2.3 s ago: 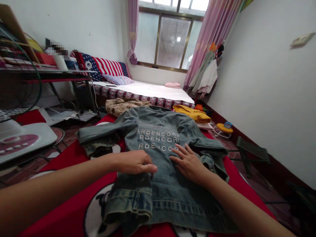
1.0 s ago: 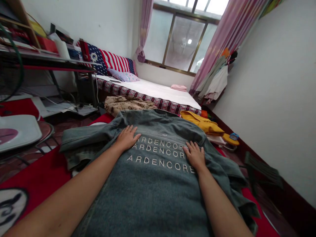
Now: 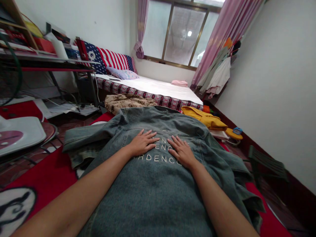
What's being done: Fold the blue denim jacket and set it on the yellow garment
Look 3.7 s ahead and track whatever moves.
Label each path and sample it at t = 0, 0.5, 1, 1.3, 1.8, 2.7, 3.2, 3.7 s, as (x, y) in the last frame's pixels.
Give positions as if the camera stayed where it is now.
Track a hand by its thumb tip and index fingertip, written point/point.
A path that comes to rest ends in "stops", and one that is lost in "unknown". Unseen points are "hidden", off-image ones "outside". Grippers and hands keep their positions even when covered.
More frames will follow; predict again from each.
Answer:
blue denim jacket: (156, 166) (156, 166) (155, 170) (156, 169) (157, 168) (154, 169) (155, 171) (156, 172)
left hand: (156, 145)/(160, 138) (146, 133)/(144, 125) (147, 132)/(148, 122) (147, 133)/(148, 122) (149, 135)/(149, 128) (117, 165)/(122, 159) unknown
right hand: (171, 149)/(169, 137) (183, 142)/(185, 135) (183, 143)/(184, 137) (182, 143)/(183, 137) (182, 143)/(183, 136) (168, 150)/(166, 145) (168, 150)/(166, 146) (181, 145)/(178, 141)

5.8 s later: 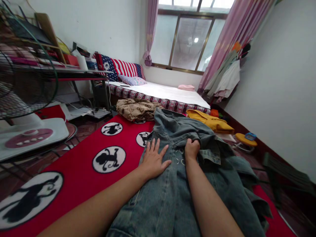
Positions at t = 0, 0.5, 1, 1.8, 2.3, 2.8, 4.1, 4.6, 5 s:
blue denim jacket: (185, 166) (190, 163) (191, 158) (190, 178) (186, 177) (189, 179) (192, 176) (185, 176) (188, 175)
left hand: (170, 162)/(168, 146) (172, 161)/(167, 147) (173, 161)/(167, 146) (171, 159)/(166, 146) (171, 161)/(167, 147) (173, 156)/(170, 143) (173, 158)/(171, 147) (143, 134)/(148, 133) (151, 137)/(154, 135)
right hand: (192, 138)/(190, 137) (168, 120)/(167, 116) (163, 114)/(163, 112) (178, 193)/(160, 181) (172, 228)/(149, 209) outside/(152, 233) (245, 127)/(244, 123) (213, 143)/(209, 132) (167, 169)/(163, 156)

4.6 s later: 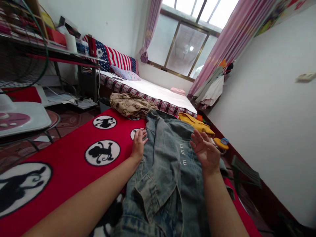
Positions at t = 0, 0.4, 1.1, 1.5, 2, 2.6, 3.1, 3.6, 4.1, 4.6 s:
blue denim jacket: (173, 171) (175, 170) (177, 168) (176, 173) (176, 170) (177, 167) (177, 164) stops
left hand: (140, 130)/(144, 129) (147, 133)/(149, 132) (143, 131)/(146, 130) (149, 136)/(149, 132) (150, 138)/(150, 132) (150, 138)/(150, 133) (151, 139)/(153, 134) (149, 121)/(153, 120) (155, 123)/(156, 121) (163, 148)/(166, 142)
right hand: (202, 143)/(199, 134) (162, 163)/(158, 151) (158, 170)/(152, 169) (163, 158)/(162, 155) (149, 211)/(141, 185) (168, 181)/(164, 185) (140, 166)/(146, 149) (141, 165)/(146, 150) (142, 164)/(147, 149) (156, 156)/(151, 164)

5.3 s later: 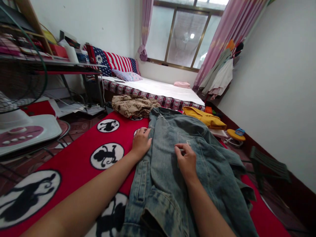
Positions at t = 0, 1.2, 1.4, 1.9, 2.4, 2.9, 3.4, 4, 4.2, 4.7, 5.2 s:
blue denim jacket: (183, 165) (180, 164) (181, 165) (182, 163) (177, 162) (178, 163) (177, 164) (170, 166) (171, 167) (172, 169) (166, 157)
right hand: (176, 146)/(174, 148) (148, 174)/(144, 170) (149, 170)/(142, 167) (159, 157)/(164, 145) (173, 160)/(171, 151) (232, 167)/(235, 162) unknown

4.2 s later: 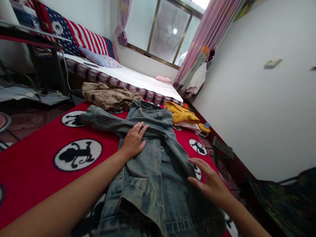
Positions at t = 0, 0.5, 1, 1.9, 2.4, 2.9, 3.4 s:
blue denim jacket: (154, 159) (156, 161) (150, 150) (148, 148) (149, 151) (148, 157) (148, 160)
left hand: (145, 140)/(149, 126) (141, 130)/(145, 130) (132, 130)/(136, 132) (137, 132)/(146, 121) (139, 133)/(141, 126) (155, 154)/(162, 154) (157, 156)/(161, 160)
right hand: (190, 177)/(187, 161) (200, 186)/(194, 175) (167, 126)/(166, 125) (165, 105)/(166, 109) (163, 134)/(160, 129) (200, 226)/(193, 184) (194, 222)/(184, 210)

